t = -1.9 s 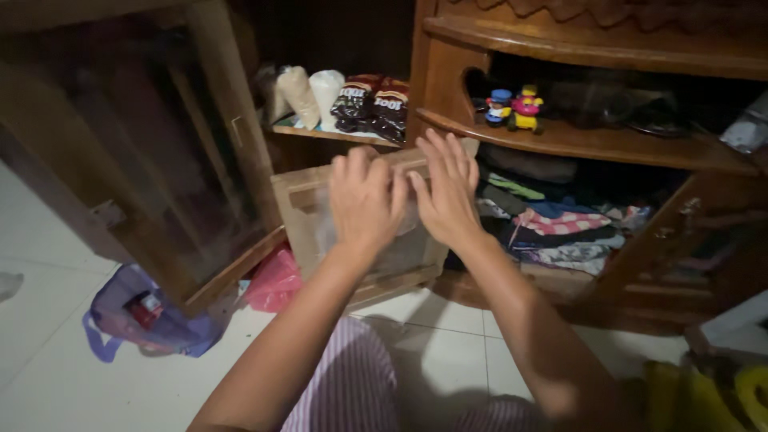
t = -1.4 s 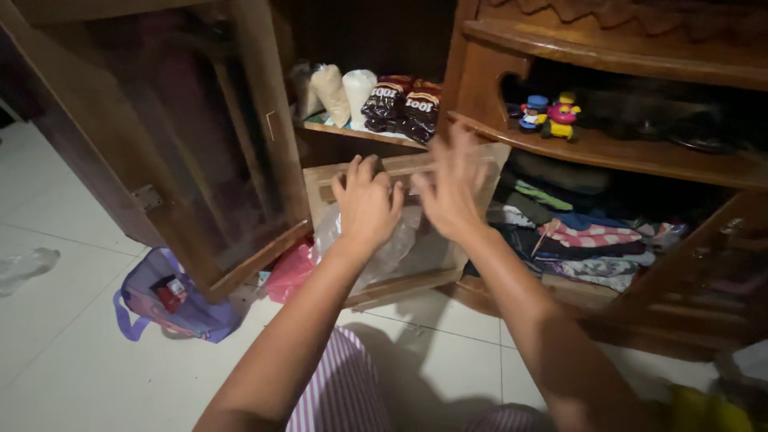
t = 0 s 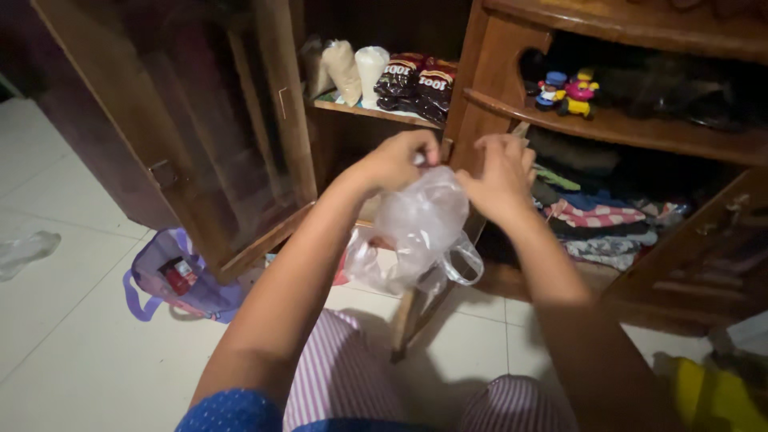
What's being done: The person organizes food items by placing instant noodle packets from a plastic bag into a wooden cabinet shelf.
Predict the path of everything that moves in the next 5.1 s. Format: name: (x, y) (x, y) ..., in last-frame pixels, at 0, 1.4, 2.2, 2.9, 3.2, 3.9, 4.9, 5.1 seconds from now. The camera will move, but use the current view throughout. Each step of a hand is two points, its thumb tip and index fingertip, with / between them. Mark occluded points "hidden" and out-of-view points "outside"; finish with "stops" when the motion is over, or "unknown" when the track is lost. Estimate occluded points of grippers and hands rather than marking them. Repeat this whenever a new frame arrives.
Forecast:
small wooden cabinet door with carved window: (454, 246) (615, 255) (637, 238) (634, 212) (630, 209) (621, 207) (615, 209) (615, 209)
empty clear plastic bag: (414, 234) (568, 270) (579, 257) (572, 240) (573, 242) (569, 244) (551, 245) (539, 225)
left hand: (432, 175)/(431, 161) (641, 222)/(656, 176) (624, 191)/(666, 162) (619, 174)/(664, 137) (619, 172)/(651, 137) (621, 169)/(649, 136) (549, 156)/(545, 144) (533, 147)/(528, 143)
right hand: (459, 172)/(479, 144) (701, 215)/(738, 182) (718, 180)/(752, 154) (724, 150)/(749, 126) (716, 146)/(750, 123) (681, 171)/(715, 140) (532, 229)/(554, 177) (537, 197)/(540, 176)

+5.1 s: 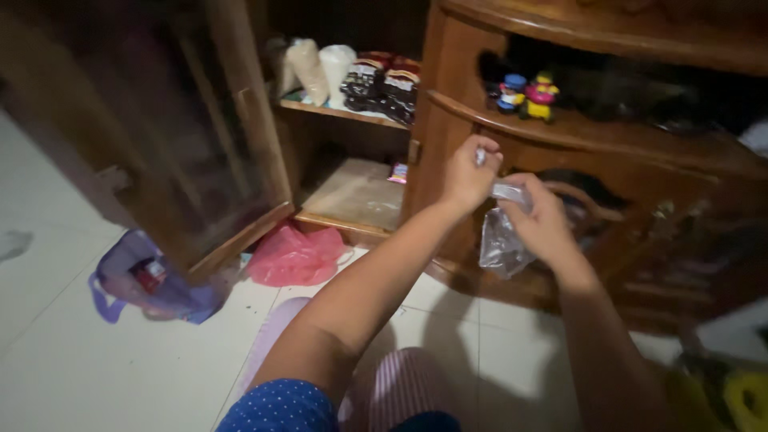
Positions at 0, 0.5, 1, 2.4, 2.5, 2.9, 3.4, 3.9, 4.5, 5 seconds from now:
empty clear plastic bag: (504, 234) (501, 206) (617, 186) outside outside outside outside outside outside outside
left hand: (498, 153)/(493, 148) (486, 161)/(486, 157) (590, 189)/(616, 160) outside outside outside outside outside outside outside
right hand: (500, 205)/(504, 184) (510, 180)/(511, 163) (637, 176)/(646, 171) outside outside outside outside outside outside outside

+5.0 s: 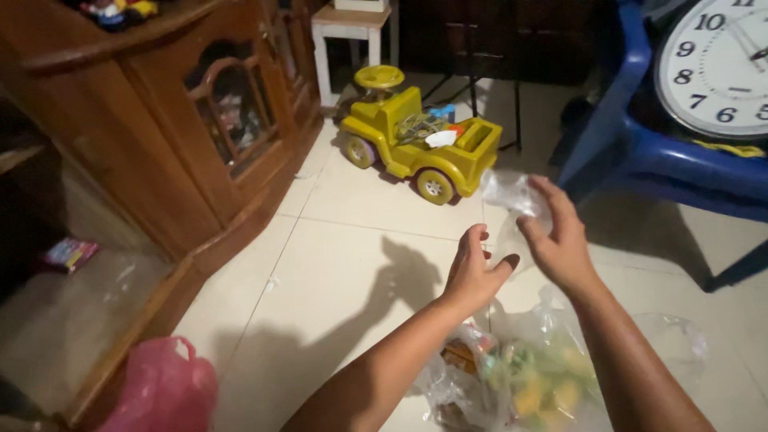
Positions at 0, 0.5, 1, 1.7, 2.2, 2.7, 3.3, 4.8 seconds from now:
empty clear plastic bag: (514, 210) (526, 258) (523, 252) (568, 293) (539, 239) (444, 255) (354, 340) (558, 259)
pink plastic bag: (164, 390) (164, 390) (164, 390) (164, 390) (164, 390) (164, 390) (164, 390) (474, 298)
left hand: (517, 261)/(484, 225) (538, 248)/(529, 223) (490, 226)/(483, 231) (526, 290)/(522, 252) (490, 225)/(483, 218) (358, 259)/(339, 243) (199, 391)/(177, 394) (458, 248)/(451, 242)
right hand: (524, 220)/(533, 180) (555, 240)/(540, 217) (593, 243)/(586, 218) (591, 238)/(588, 221) (584, 225)/(579, 218) (480, 233)/(481, 234) (373, 310)/(372, 308) (561, 215)/(563, 214)

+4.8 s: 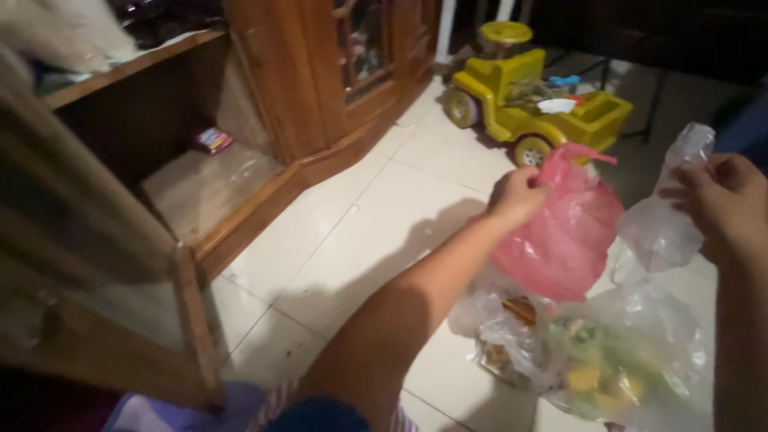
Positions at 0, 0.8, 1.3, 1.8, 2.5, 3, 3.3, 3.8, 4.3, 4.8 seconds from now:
empty clear plastic bag: (666, 216) (679, 196) hidden hidden hidden hidden hidden hidden hidden hidden
pink plastic bag: (559, 230) (570, 205) (610, 196) (613, 177) (521, 152) (605, 168) (586, 187) (584, 183) (592, 264) outside
left hand: (551, 186)/(543, 182) (579, 176)/(579, 168) (617, 159)/(626, 154) (591, 167)/(588, 181) (508, 140)/(506, 141) (594, 190)/(591, 175) (579, 216)/(565, 191) (567, 194)/(567, 184) (612, 254)/(630, 250) (637, 319)/(632, 299)
right hand: (684, 167)/(687, 168) (688, 189)/(672, 188) (636, 179)/(629, 171) (665, 165)/(628, 154) (629, 169)/(634, 184) (659, 148)/(594, 147) (583, 193)/(577, 155) (593, 176)/(639, 156) (582, 269)/(600, 219) (755, 348)/outside

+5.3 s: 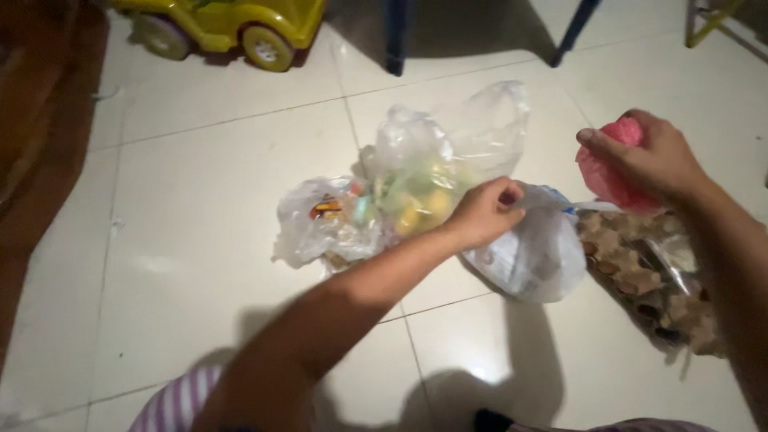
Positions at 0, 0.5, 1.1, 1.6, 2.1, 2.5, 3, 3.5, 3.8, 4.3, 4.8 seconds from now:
pink plastic bag: (612, 168) (591, 202) (645, 238) (558, 239) (567, 235) (567, 245) (564, 241) (545, 235) (559, 230) (568, 235) (572, 230)
white plastic bag of packets: (534, 252) (519, 254) (519, 255) (516, 261) (522, 261) (519, 260) (516, 257) (515, 264) (519, 255) (526, 261) (520, 257)
left hand: (523, 214)/(518, 198) (545, 229)/(544, 196) (525, 209)/(517, 205) (533, 199)/(523, 198) (527, 207)/(537, 200) (551, 210)/(527, 220) (505, 218)/(510, 216) (506, 224)/(504, 217) (499, 222)/(501, 214) (526, 218)/(524, 207) (529, 226)/(530, 220)
right hand: (581, 139)/(608, 135) (577, 174)/(576, 172) (591, 213)/(585, 204) (526, 219)/(527, 207) (540, 216)/(539, 204) (539, 229)/(531, 211) (529, 224)/(527, 214) (519, 224)/(515, 210) (538, 212)/(535, 202) (539, 211)/(532, 205) (550, 198)/(541, 202)

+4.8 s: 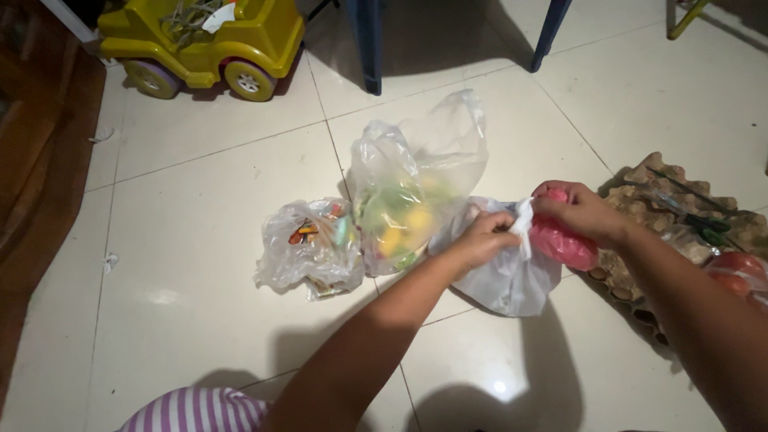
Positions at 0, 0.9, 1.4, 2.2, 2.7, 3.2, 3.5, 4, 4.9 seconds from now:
pink plastic bag: (562, 238) (555, 247) (610, 240) (590, 196) (574, 272) (622, 271) (618, 218) (576, 273) (602, 246)
white plastic bag of packets: (510, 266) (509, 271) (508, 243) (501, 236) (496, 263) (513, 259) (524, 256) (517, 254) (515, 250)
left hand: (518, 235)/(520, 229) (487, 237)/(494, 220) (440, 209)/(438, 200) (442, 162)/(441, 168) (479, 165)/(493, 152) (476, 217)/(432, 174) (477, 249)/(442, 212) (455, 223)/(459, 218) (484, 229)/(456, 208)
right hand: (537, 206)/(530, 210) (520, 231)/(513, 220) (578, 216)/(579, 224) (577, 156)/(585, 147) (512, 230)/(529, 247) (551, 238)/(553, 240) (578, 184)/(573, 168) (534, 243)/(560, 201) (572, 205)/(561, 224)

